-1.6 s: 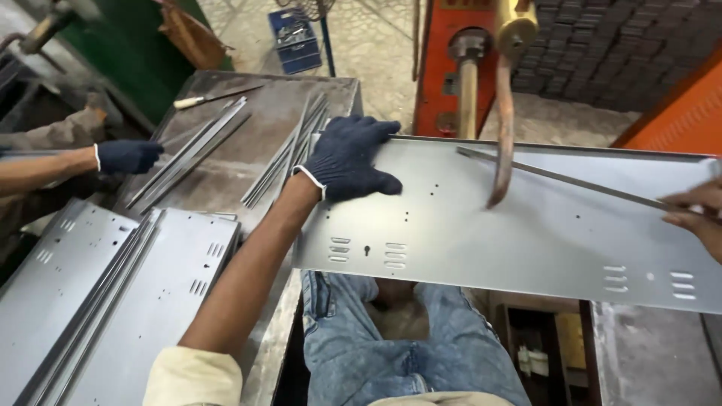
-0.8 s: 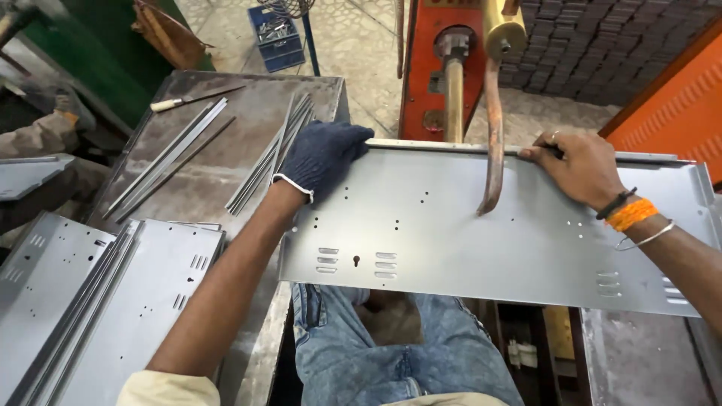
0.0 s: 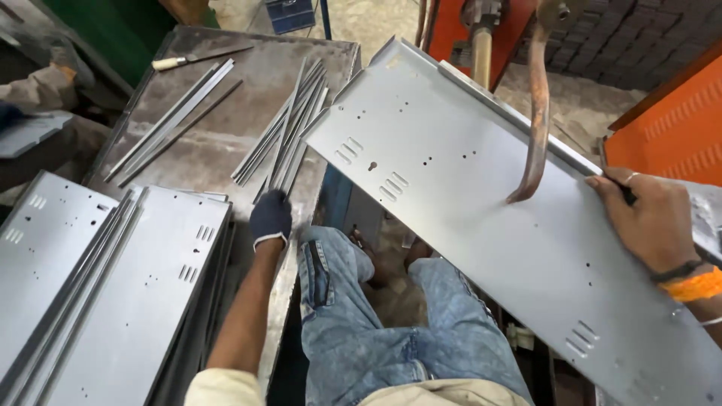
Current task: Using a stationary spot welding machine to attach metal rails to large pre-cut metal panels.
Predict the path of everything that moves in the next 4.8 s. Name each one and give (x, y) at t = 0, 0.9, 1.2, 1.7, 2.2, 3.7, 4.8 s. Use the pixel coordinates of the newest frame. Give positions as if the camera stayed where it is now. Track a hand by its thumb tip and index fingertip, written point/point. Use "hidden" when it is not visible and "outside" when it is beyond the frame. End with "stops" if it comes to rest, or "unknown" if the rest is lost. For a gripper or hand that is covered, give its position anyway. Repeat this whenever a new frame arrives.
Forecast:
large grey vented metal panel: (525, 226) (520, 224) (520, 225) (516, 221) (522, 217) (504, 222) (518, 220)
long flat metal spacer strip: (570, 152) (567, 159) (567, 158) (567, 154) (567, 149) (555, 148) (559, 145)
thin metal channel rail: (293, 158) (292, 163) (291, 179) (317, 210) (203, 160) (452, 131) (553, 153)
left hand: (287, 198)/(286, 197) (272, 219)/(265, 220) (294, 267)/(291, 252) (321, 208)/(335, 216) (242, 166)/(249, 161) (424, 109)/(433, 119) (375, 92)/(385, 73)
right hand: (591, 181)/(604, 175) (593, 187)/(603, 180) (591, 186)/(604, 181) (592, 182)/(602, 180) (591, 178)/(601, 175) (570, 172)/(568, 152) (590, 170)/(575, 147)

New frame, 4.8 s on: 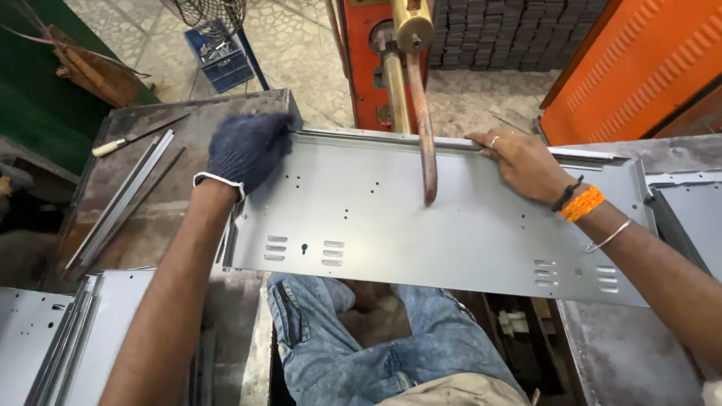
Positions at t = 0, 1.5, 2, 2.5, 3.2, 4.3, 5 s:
large grey vented metal panel: (440, 214) (457, 215) (450, 219) (446, 224) (457, 269) (532, 278) (589, 270)
long flat metal spacer strip: (453, 141) (445, 142) (454, 144) (450, 142) (465, 188) (532, 193) (586, 183)
thin metal channel rail: (451, 149) (447, 151) (455, 152) (450, 149) (464, 194) (530, 200) (585, 188)
left hand: (282, 134)/(287, 116) (287, 146)/(293, 132) (298, 163)/(311, 145) (303, 157)/(291, 151) (301, 201)/(300, 197) (369, 204)/(367, 203) (427, 182)/(420, 144)
right hand: (491, 155)/(472, 138) (478, 150)/(461, 131) (479, 150)/(461, 133) (491, 142)/(494, 140) (501, 189)/(509, 186) (557, 206)/(577, 200) (613, 189)/(641, 173)

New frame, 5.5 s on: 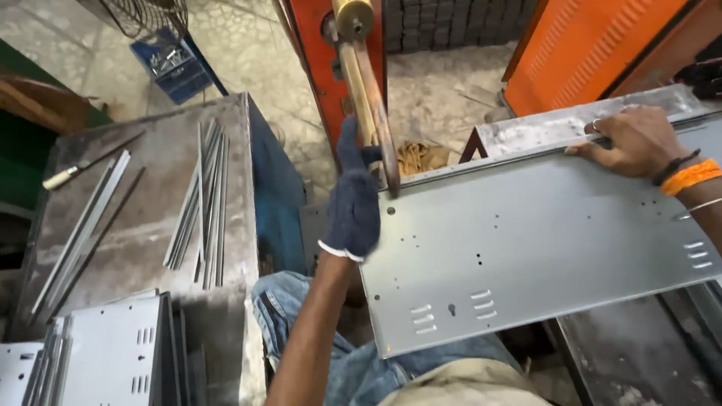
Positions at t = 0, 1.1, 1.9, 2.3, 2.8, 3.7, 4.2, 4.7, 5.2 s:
large grey vented metal panel: (547, 231) (354, 263) (338, 275) (301, 282) (264, 300) (326, 308) (376, 312) (376, 313) (358, 318)
long flat metal spacer strip: (536, 150) (351, 177) (332, 189) (310, 190) (264, 211) (329, 228) (368, 244) (390, 260) (495, 254)
thin metal channel rail: (536, 157) (352, 183) (333, 195) (310, 196) (264, 218) (330, 235) (369, 250) (369, 262) (347, 260)
left hand: (360, 163)/(346, 119) (354, 203)/(343, 176) (354, 193)/(354, 182) (332, 194)/(313, 197) (286, 215)/(270, 218) (332, 236)/(314, 240) (385, 258)/(369, 246) (393, 269)/(377, 259) (351, 274)/(345, 254)
right hand: (571, 147)/(597, 129) (437, 167)/(444, 157) (420, 178)/(428, 170) (421, 175)/(419, 159) (419, 195)/(407, 169) (444, 216)/(432, 173) (465, 248)/(463, 214) (403, 282)/(406, 242) (518, 256)/(518, 249)

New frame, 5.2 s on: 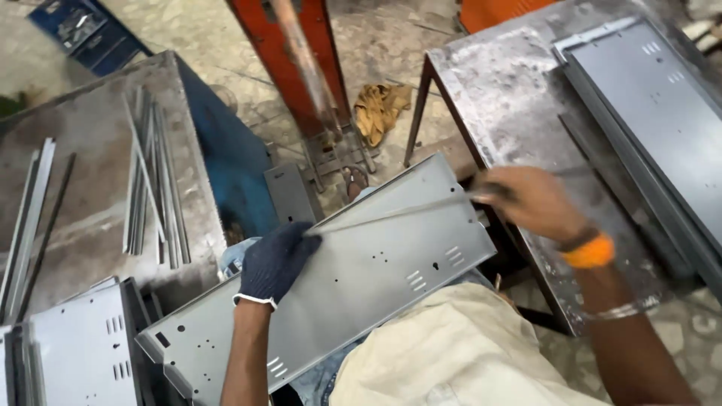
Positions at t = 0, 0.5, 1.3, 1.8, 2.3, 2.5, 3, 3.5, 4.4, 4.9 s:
large grey vented metal panel: (327, 288) (280, 302) (200, 353) outside outside outside stops
large grey vented metal panel: (666, 130) (666, 130) (666, 130) (666, 130) (666, 130) (666, 130) (666, 130) (666, 130) (704, 158) outside
long flat metal spacer strip: (457, 200) (466, 220) (393, 200) (362, 242) (352, 254) (365, 249) (519, 224) (645, 203) (617, 212) (517, 166)
thin metal channel rail: (310, 231) (265, 254) (212, 281) outside hidden hidden hidden hidden hidden hidden
left hand: (317, 245)/(307, 226) (266, 254)/(262, 255) (220, 265)/(223, 268) outside (91, 377)/(90, 369) (220, 269)/(242, 261) (407, 223)/(421, 222) (412, 228)/(421, 231) (430, 227)/(439, 228) (563, 235)/(555, 214)
right hand: (479, 198)/(479, 191) (478, 229)/(482, 224) (413, 213)/(416, 207) (373, 246)/(373, 237) (361, 260)/(359, 249) (367, 258)/(369, 247) (512, 209)/(522, 210) (625, 183)/(637, 185) (600, 201)/(612, 195) (522, 193)/(530, 189)

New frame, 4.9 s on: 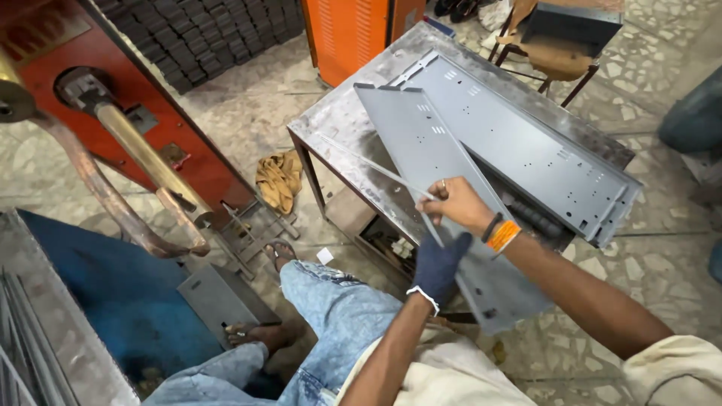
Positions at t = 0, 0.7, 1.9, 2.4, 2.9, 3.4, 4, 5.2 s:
large grey vented metal panel: (451, 203) (221, 270) (148, 304) (107, 331) (154, 305) (171, 301) (196, 282) (93, 319)
long flat metal spacer strip: (412, 189) (336, 95) (197, 210) (174, 202) (181, 182) (187, 179) (200, 176) (211, 174)
left hand: (467, 236)/(456, 219) (282, 296)/(270, 255) (73, 361)/outside (57, 340)/(19, 299) (39, 314)/(31, 295) (36, 304)/(11, 291) (46, 288)/(44, 284) outside
right hand: (425, 210)/(430, 204) (366, 173)/(361, 160) (213, 197)/(205, 191) (216, 202)/(198, 183) (190, 169)/(194, 164) (191, 186)/(201, 171) (195, 183)/(209, 166) (217, 181)/(229, 168)

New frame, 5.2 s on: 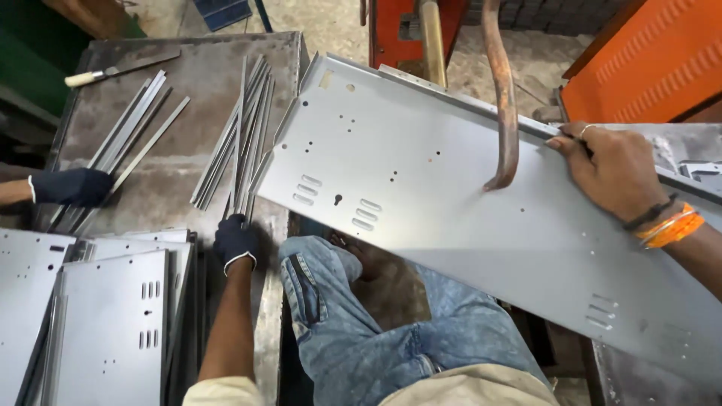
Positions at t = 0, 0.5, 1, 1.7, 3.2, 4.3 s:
long flat metal spacer strip: (547, 130) (542, 132) (543, 126) (530, 118) (552, 117) (531, 117)
thin metal channel rail: (261, 152) (260, 167) (264, 167) (193, 111) (525, 124) (520, 121)
left hand: (248, 227)/(243, 218) (252, 236)/(248, 238) (263, 243)/(248, 249) (130, 276)/(138, 264) (373, 133)/(366, 125) (308, 125)/(319, 109)
right hand: (554, 141)/(565, 136) (554, 143)/(567, 139) (557, 138)/(568, 136) (539, 125)/(542, 112) (535, 127)/(534, 110) (534, 122)/(531, 106)

